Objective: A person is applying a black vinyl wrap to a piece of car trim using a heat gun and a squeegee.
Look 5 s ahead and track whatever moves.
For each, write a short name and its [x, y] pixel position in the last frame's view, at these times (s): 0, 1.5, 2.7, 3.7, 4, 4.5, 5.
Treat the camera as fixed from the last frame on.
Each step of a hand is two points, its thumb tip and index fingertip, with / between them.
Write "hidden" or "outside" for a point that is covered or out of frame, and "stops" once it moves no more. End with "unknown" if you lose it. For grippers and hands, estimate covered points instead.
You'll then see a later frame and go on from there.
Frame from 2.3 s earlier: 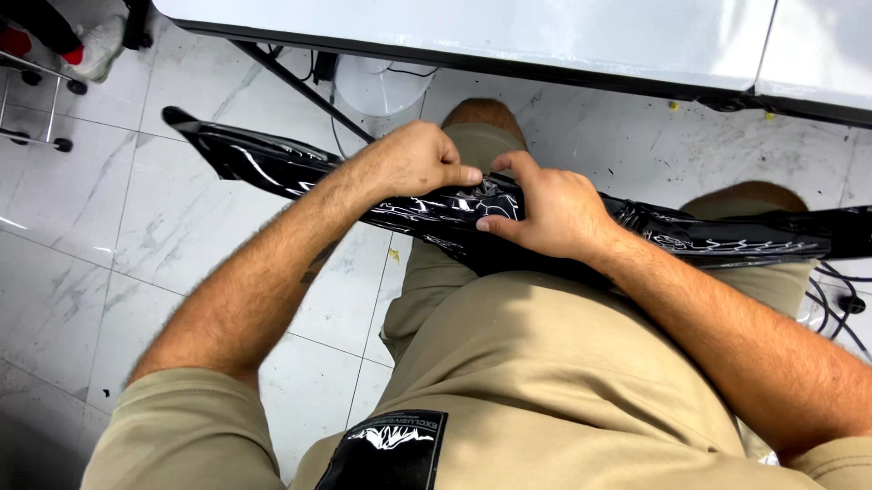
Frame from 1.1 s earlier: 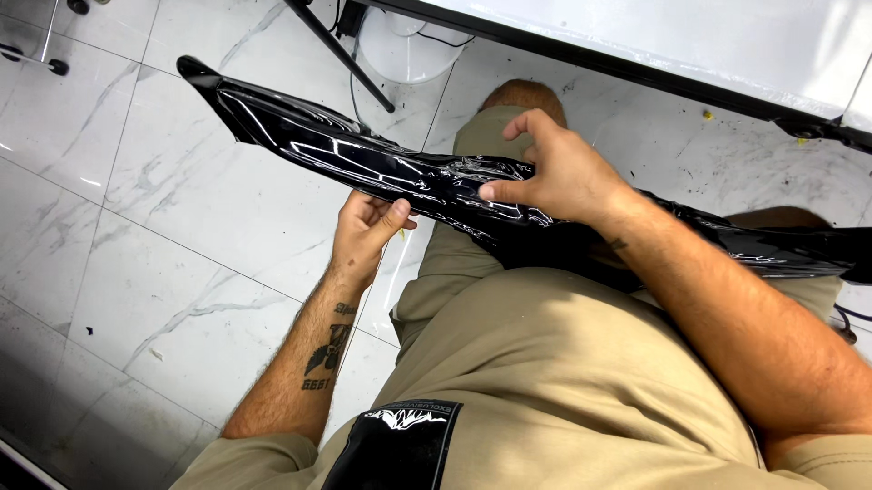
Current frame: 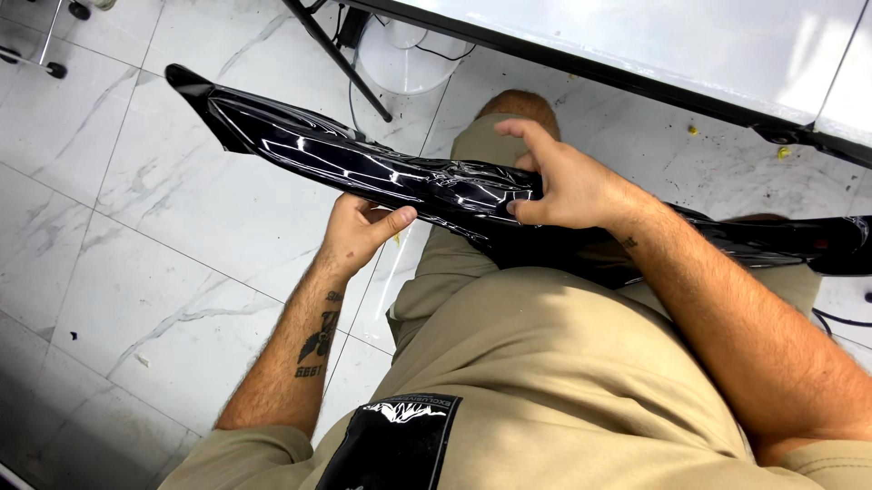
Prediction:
car trim covered in glossy black vinyl: [501, 218] [519, 202] [503, 113] [504, 107] [527, 101] [507, 118] [521, 131]
left hand: [415, 213]/[407, 186] [467, 216]/[471, 166] [410, 14]/[426, 2] [513, 151]/[493, 106] [529, 144]/[517, 115] [518, 164]/[514, 134] [526, 185]/[527, 146]
right hand: [519, 212]/[502, 130] [511, 164]/[516, 168] [552, 61]/[541, 99] [555, 74]/[544, 98] [571, 74]/[554, 55] [553, 111]/[557, 120] [580, 135]/[583, 158]

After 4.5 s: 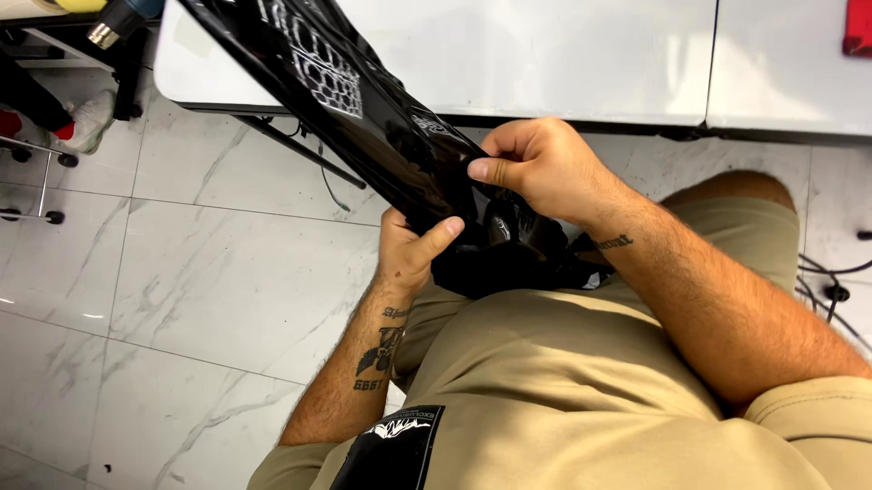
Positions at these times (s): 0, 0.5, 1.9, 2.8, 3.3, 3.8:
car trim covered in glossy black vinyl: [439, 184] [452, 193] [443, 195] [441, 225] [455, 214] [452, 203]
left hand: [460, 218]/[450, 194] [472, 234]/[463, 201] [465, 240]/[463, 216] [409, 209]/[444, 201] [412, 213]/[440, 189] [440, 235]/[441, 202]
right hand: [474, 170]/[480, 176] [499, 186]/[508, 203] [469, 176]/[473, 194] unknown

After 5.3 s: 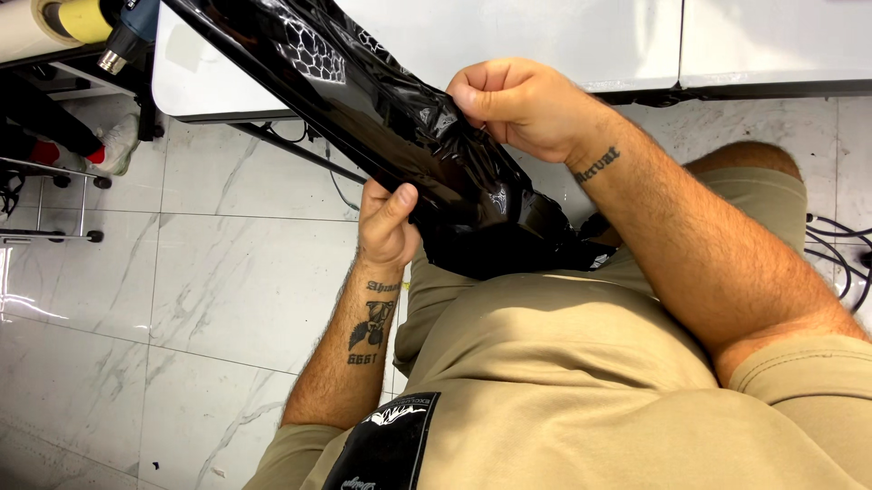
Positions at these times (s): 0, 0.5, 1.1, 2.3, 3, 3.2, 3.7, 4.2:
car trim covered in glossy black vinyl: [433, 163] [430, 164] [427, 163] [413, 178] [410, 160] [410, 167] [438, 176] [447, 170]
left hand: [413, 190]/[420, 158] [410, 205]/[416, 162] [426, 217]/[435, 145] [452, 236]/[448, 186] [427, 203]/[424, 176] [419, 208]/[416, 179] [426, 204]/[418, 164] [446, 203]/[440, 172]
right hand: [453, 92]/[463, 119] [501, 42]/[503, 64] [466, 150]/[454, 139] [477, 184]/[487, 184] [428, 196]/[411, 95] [436, 204]/[413, 65] [482, 197]/[483, 192] [490, 162]/[499, 174]

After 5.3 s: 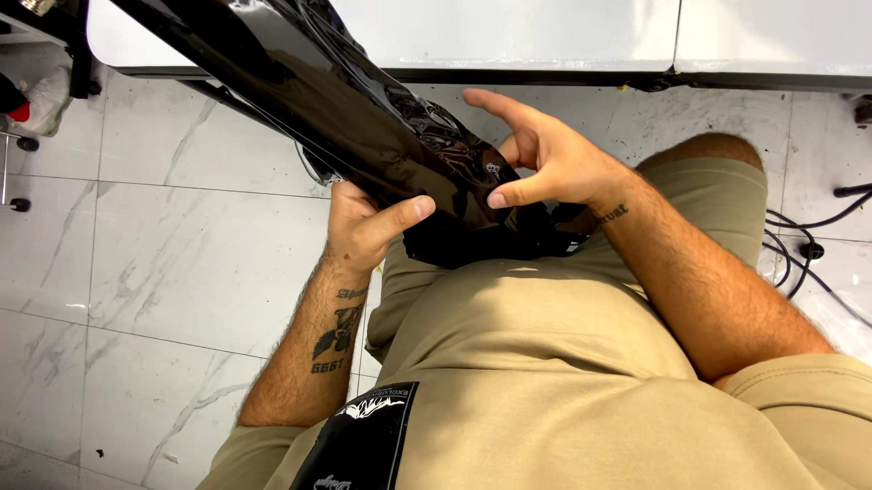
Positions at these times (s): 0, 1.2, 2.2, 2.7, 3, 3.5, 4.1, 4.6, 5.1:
car trim covered in glossy black vinyl: [433, 163] [422, 150] [427, 149] [433, 156] [425, 153] [417, 139] [432, 160] [426, 163] [441, 152]
left hand: [430, 203]/[425, 172] [411, 166]/[404, 143] [405, 163]/[394, 138] [416, 169]/[409, 145] [418, 168]/[416, 147] [414, 154]/[403, 131] [408, 149]/[392, 125] [403, 149]/[388, 124] [423, 158]/[417, 130]
right hand: [491, 210]/[466, 101] [458, 183]/[483, 68] [451, 185]/[467, 89] [471, 192]/[481, 92] [464, 194]/[478, 97] [459, 172]/[492, 92] [457, 214]/[459, 178] [447, 241]/[441, 190] [468, 153]/[456, 155]

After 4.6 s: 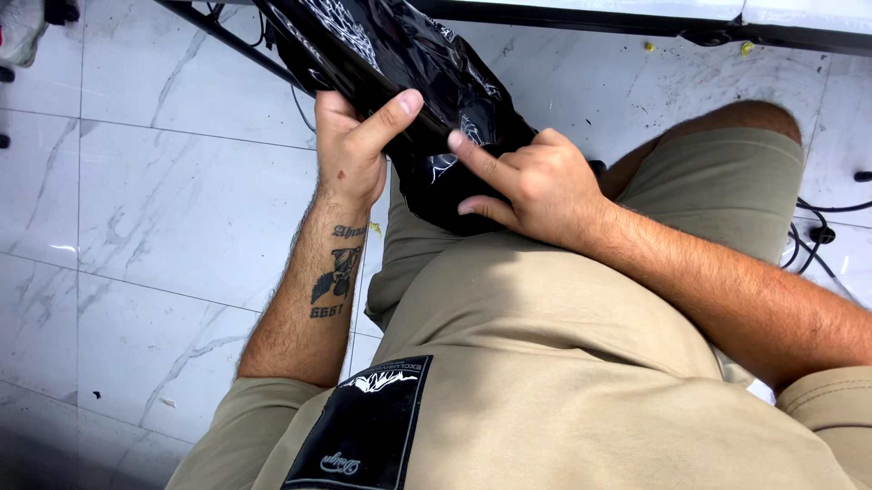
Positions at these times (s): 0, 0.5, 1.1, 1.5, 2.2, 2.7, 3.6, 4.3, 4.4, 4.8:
car trim covered in glossy black vinyl: [443, 116] [463, 103] [475, 97] [475, 97] [488, 65] [456, 49] [244, 99] [476, 109] [492, 109] [499, 105]
left hand: [418, 97]/[402, 66] [443, 108]/[437, 75] [473, 133]/[467, 92] [464, 140]/[446, 89] [493, 128]/[459, 70] [455, 115]/[424, 61] [293, 160]/[213, 87] [457, 149]/[412, 75] [472, 147]/[426, 75] [479, 148]/[431, 70]
right hand: [460, 207]/[457, 149] [492, 107]/[477, 108] [509, 73]/[530, 86] [499, 130]/[516, 80] [512, 116]/[537, 60] [485, 80]/[497, 19] [277, 97]/[278, 28] [523, 79]/[510, 35] [538, 76]/[522, 34] [561, 53]/[538, 28]

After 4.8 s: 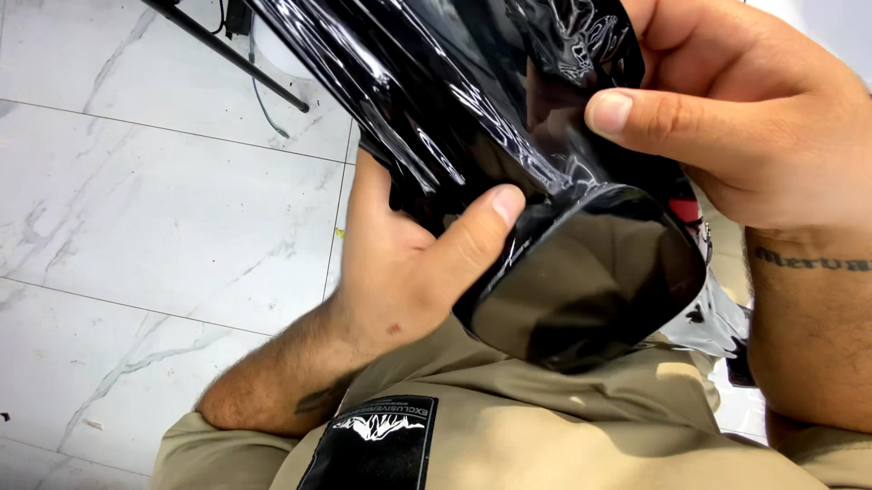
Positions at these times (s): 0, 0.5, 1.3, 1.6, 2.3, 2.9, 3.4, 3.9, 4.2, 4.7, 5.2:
car trim covered in glossy black vinyl: [525, 150] [492, 117] [486, 121] [474, 112] [499, 146] [508, 136] [506, 135] [541, 156] [527, 164] [521, 180] [524, 183]
left hand: [506, 194]/[453, 107] [453, 128]/[421, 49] [463, 131]/[397, 40] [438, 93]/[395, 28] [454, 114]/[470, 68] [466, 125]/[476, 58] [405, 78]/[472, 42] [517, 126]/outside [452, 92]/[355, 25] [456, 128]/[346, 48] [448, 101]/[363, 47]
right hand: [593, 106]/[567, 76] [525, 78]/[535, 50] [494, 91]/[486, 102] [501, 94]/[477, 103] [552, 170]/[521, 152] [523, 100]/[543, 112] [524, 97]/[536, 112] [545, 94]/[550, 107] [510, 110]/[515, 125] [510, 128]/[515, 142] [514, 122]/[517, 136]

